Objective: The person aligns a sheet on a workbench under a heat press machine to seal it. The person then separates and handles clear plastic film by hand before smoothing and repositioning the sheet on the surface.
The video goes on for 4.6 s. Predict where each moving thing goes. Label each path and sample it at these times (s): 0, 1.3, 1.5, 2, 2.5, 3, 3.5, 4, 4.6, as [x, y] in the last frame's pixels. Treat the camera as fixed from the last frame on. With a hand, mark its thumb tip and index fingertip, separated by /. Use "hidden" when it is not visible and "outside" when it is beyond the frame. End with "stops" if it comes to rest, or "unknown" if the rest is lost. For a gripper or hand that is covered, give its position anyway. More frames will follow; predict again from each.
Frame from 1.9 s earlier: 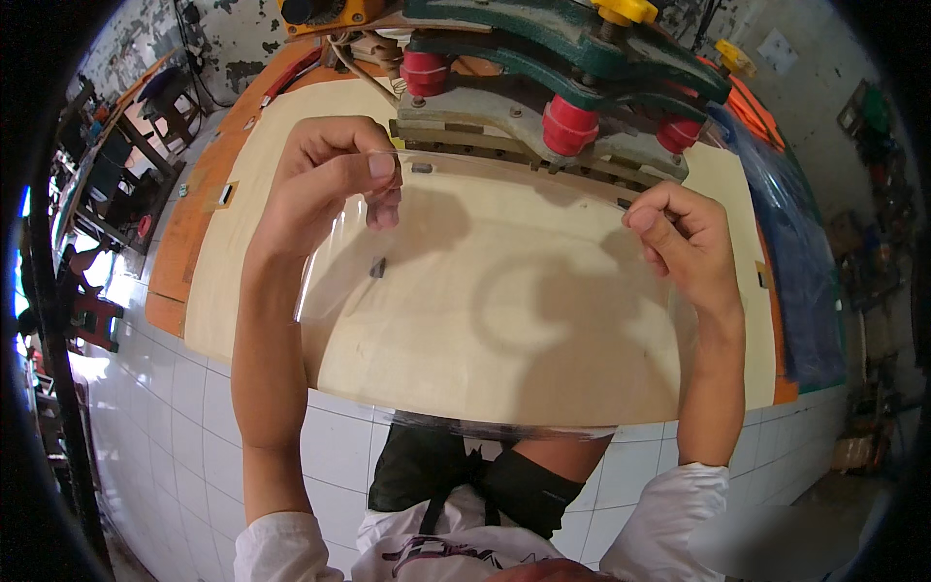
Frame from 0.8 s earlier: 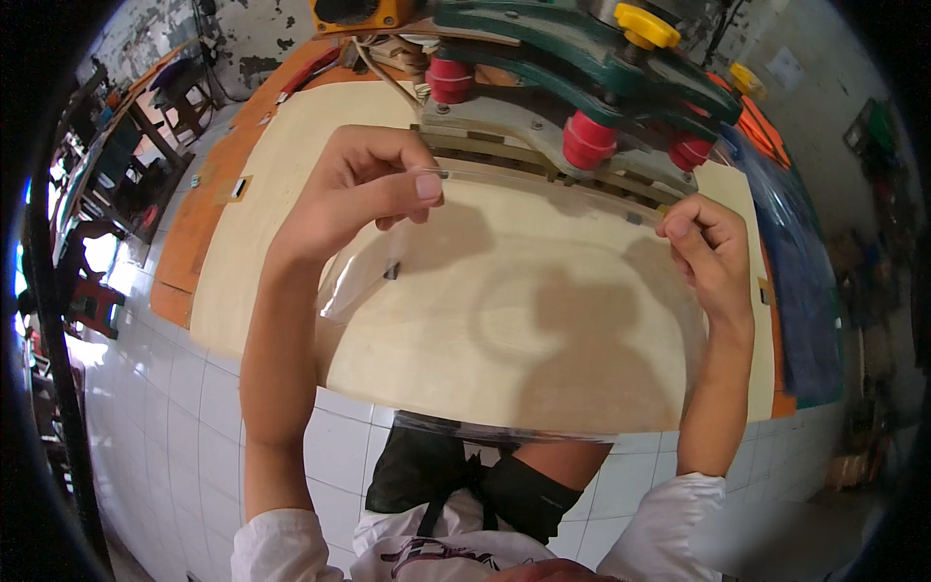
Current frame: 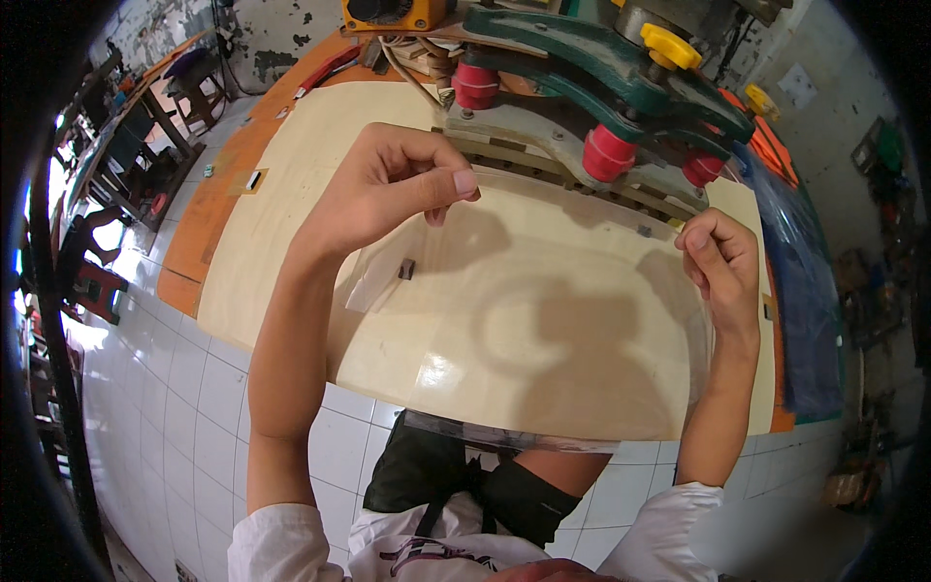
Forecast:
clear plastic sheet: [524, 313] [526, 314] [526, 313] [517, 301] [526, 303] [526, 305] [527, 305] [534, 291] [517, 285]
left hand: [467, 185]/[465, 196] [467, 179]/[458, 190] [452, 171]/[453, 180] [363, 112]/[361, 128] [361, 110]/[361, 126] [365, 112]/[366, 132] [337, 107]/[338, 124] [299, 105]/[308, 106] [302, 95]/[312, 100]
right hand: [693, 230]/[682, 248] [686, 234]/[677, 249] [676, 243]/[674, 255] [664, 250]/[661, 255] [680, 241]/[671, 255] [684, 227]/[672, 255] [664, 270]/[670, 272] [675, 269]/[675, 271] [675, 267]/[672, 262]

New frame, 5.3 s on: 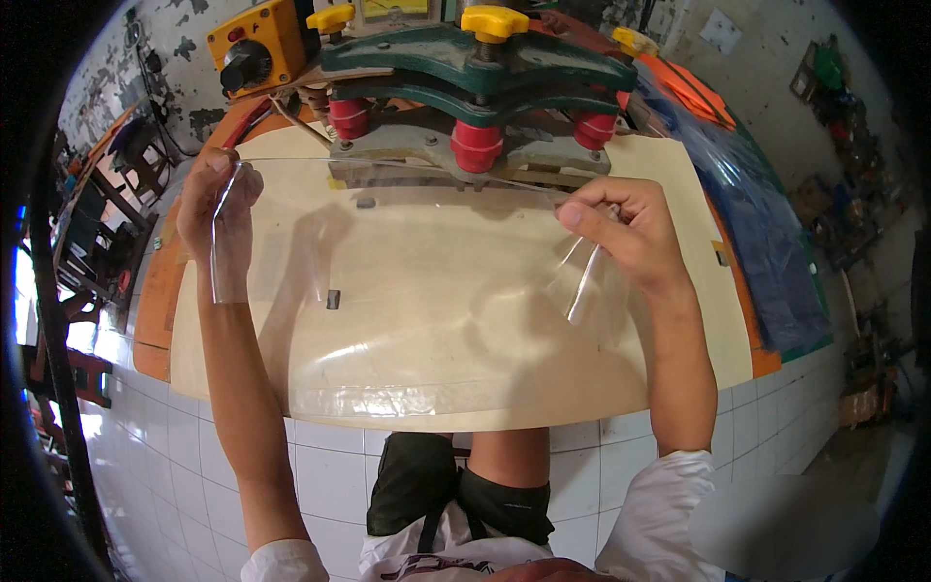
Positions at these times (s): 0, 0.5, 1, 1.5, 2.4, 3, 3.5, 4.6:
clear plastic sheet: [433, 291] [446, 290] [455, 286] [461, 281] [466, 276] stops
left hand: [213, 160]/[222, 168] [238, 164]/[243, 178] [287, 183]/[291, 200] [319, 183]/[315, 201] [322, 184]/[317, 183] [319, 171]/[308, 176] [311, 171]/[305, 176] [312, 163]/[310, 162]
right hand: [567, 216]/[563, 219] [617, 190]/[610, 199] [667, 172]/[664, 194] [680, 163]/[677, 184] [678, 161]/[671, 179] [664, 164]/[664, 186] [657, 165]/[661, 187] [649, 164]/[652, 186]

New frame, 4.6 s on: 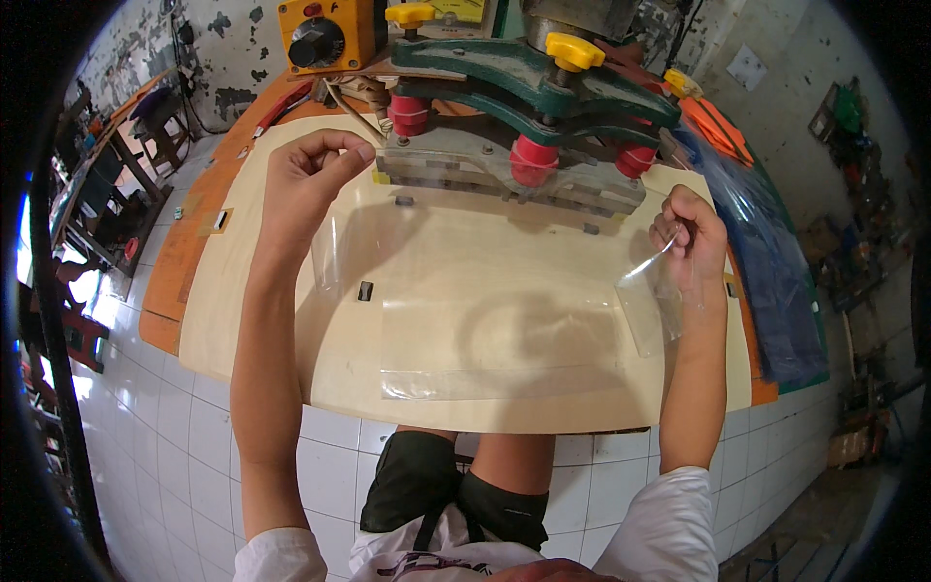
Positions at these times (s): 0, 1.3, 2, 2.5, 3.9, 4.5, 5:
clear plastic sheet: [500, 279] [506, 274] [462, 535] [511, 392] [491, 374] [497, 328] [489, 330]
left hand: [367, 153]/[363, 153] [370, 145]/[368, 147] [180, 429]/[165, 383] [366, 256]/[358, 255] [331, 289]/[328, 294] [366, 249]/[381, 213] [301, 294]/[333, 265]
right hand: [679, 197]/[680, 217] [696, 193]/[693, 212] [844, 442]/[825, 429] [674, 264]/[673, 274] [668, 335]/[665, 319] [675, 284]/[670, 266] [717, 351]/[699, 319]

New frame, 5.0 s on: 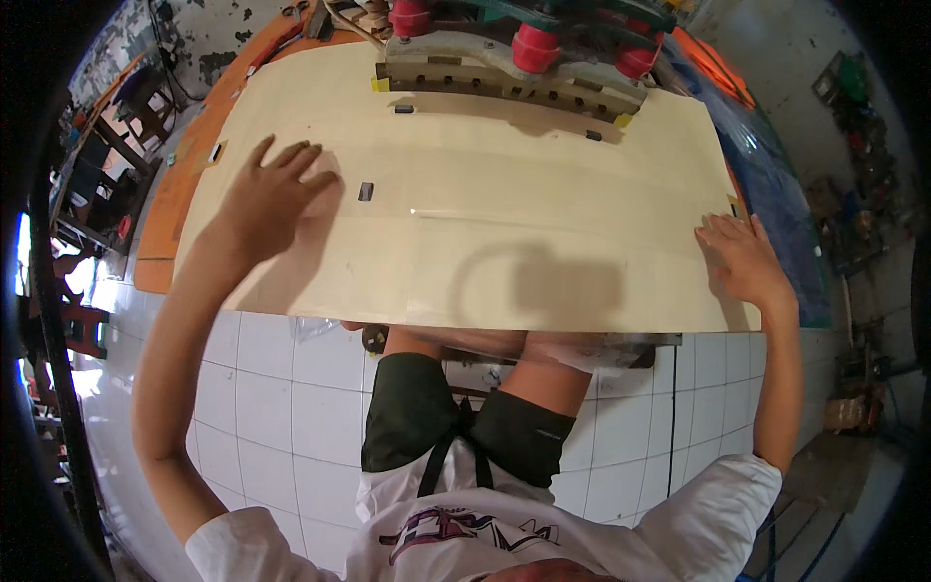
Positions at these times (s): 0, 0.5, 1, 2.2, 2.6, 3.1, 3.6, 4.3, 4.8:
clear plastic sheet: [492, 230] [489, 231] [483, 225] [496, 223] [497, 223] [489, 218] [478, 217] stops
left hand: [296, 210]/[329, 177] [190, 140]/[213, 139] [327, 225]/[318, 179] [497, 265]/[486, 201] [493, 265]/[487, 199] [531, 275]/[523, 207] [522, 270]/[501, 199] [456, 243]/[433, 178] [437, 253]/[412, 194]
right hand: [724, 266]/[704, 233] [732, 210]/[712, 191] [626, 293]/[653, 237] [521, 260]/[553, 209] [601, 251]/[632, 216] [549, 258]/[577, 211] [560, 257]/[580, 211] stops

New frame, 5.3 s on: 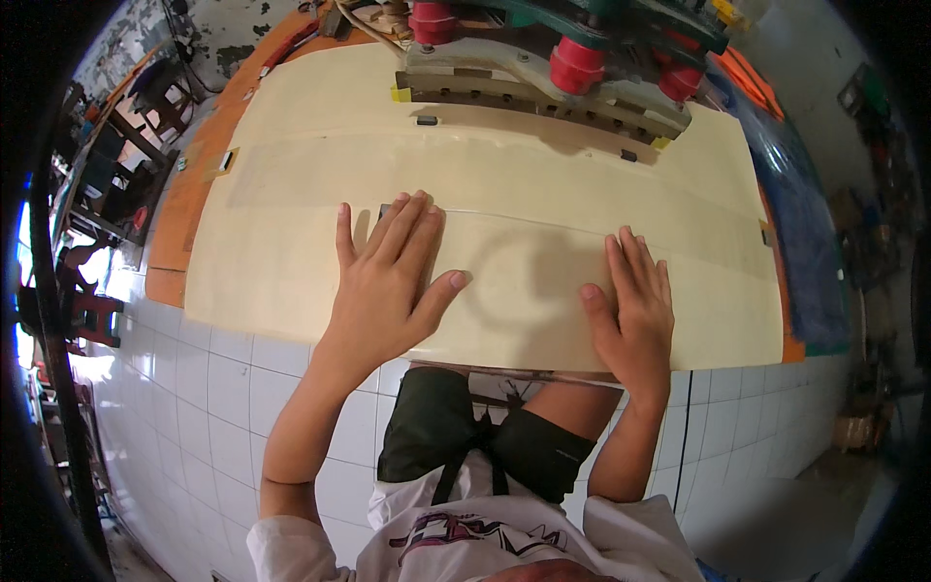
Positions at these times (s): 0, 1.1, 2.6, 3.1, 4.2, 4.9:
clear plastic sheet: [505, 244] [496, 239] [508, 236] [521, 232] [509, 243] [518, 245]
left hand: [457, 274]/[427, 212] [334, 131]/[289, 124] outside [561, 505]/[588, 489] [306, 127]/[271, 123] [308, 129]/[272, 123]
right hand: [589, 289]/[615, 241] [658, 192]/[691, 200] [674, 173]/[695, 159] [665, 175]/[692, 168] unknown

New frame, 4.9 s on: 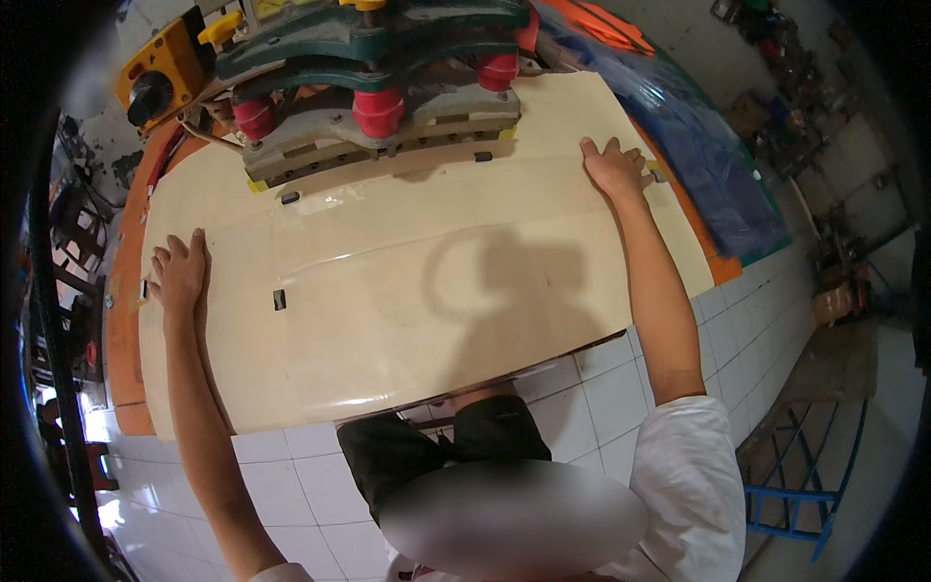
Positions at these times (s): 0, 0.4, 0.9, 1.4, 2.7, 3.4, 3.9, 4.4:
clear plastic sheet: [412, 274] [412, 273] [409, 266] [404, 277] [407, 277] [383, 276] stops
left hand: [199, 234]/[169, 237] [199, 231]/[173, 237] [202, 233]/[168, 244] [200, 235]/[166, 247] [249, 220]/[215, 204] [312, 305]/[316, 263] [299, 279]/[303, 239] [271, 241]/[255, 208]

